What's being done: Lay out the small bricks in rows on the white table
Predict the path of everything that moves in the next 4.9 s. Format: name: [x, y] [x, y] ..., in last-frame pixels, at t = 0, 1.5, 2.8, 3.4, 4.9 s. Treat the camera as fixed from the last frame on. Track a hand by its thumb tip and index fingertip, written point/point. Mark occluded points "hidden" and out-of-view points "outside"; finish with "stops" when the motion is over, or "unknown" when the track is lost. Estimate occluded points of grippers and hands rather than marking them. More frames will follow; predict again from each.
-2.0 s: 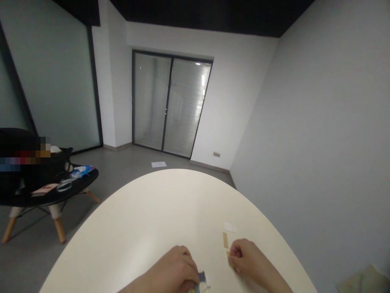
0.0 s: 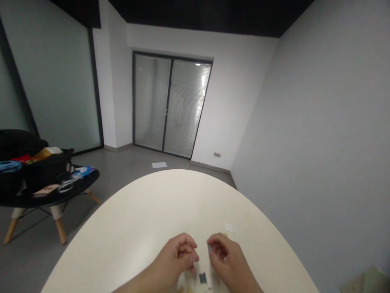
small grey brick: [210, 247] hidden hidden hidden [229, 262]
small white brick: [207, 289] [207, 289] hidden [200, 265] [228, 244]
left hand: [201, 259]/[195, 250] [194, 265]/[193, 263] [196, 266]/[194, 265] [200, 281]/[199, 267] [197, 262]/[197, 264]
right hand: [211, 254]/[206, 248] [226, 254]/[228, 255] [218, 291]/[210, 284] [197, 270]/[198, 270] [234, 251]/[227, 247]

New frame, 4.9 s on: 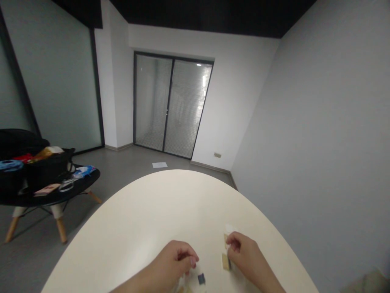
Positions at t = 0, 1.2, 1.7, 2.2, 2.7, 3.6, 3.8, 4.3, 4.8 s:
small white brick: [228, 245] [231, 257] [231, 257] [232, 261] stops
thin tan brick: hidden hidden hidden hidden hidden [187, 263] [186, 265] [217, 229] [245, 233]
left hand: [197, 263]/[196, 265] [192, 262]/[194, 262] [173, 286]/[191, 277] outside/[190, 292] outside/[195, 282] [185, 282]/[196, 248] [190, 279]/[194, 259] [187, 262]/[195, 252] [183, 282]/[192, 279]
right hand: [234, 252]/[227, 248] [234, 261]/[233, 257] [231, 253]/[231, 254] [231, 246]/[232, 250] [231, 243]/[232, 248] [194, 282]/[187, 277] [195, 277]/[189, 275] [222, 234]/[220, 235] [245, 233]/[245, 236]

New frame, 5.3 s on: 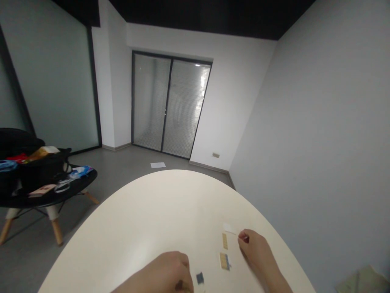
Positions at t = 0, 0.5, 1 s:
left hand: outside outside [186, 287]/outside
right hand: [242, 239]/[240, 242] [246, 237]/[241, 230] [242, 227]/[239, 225]

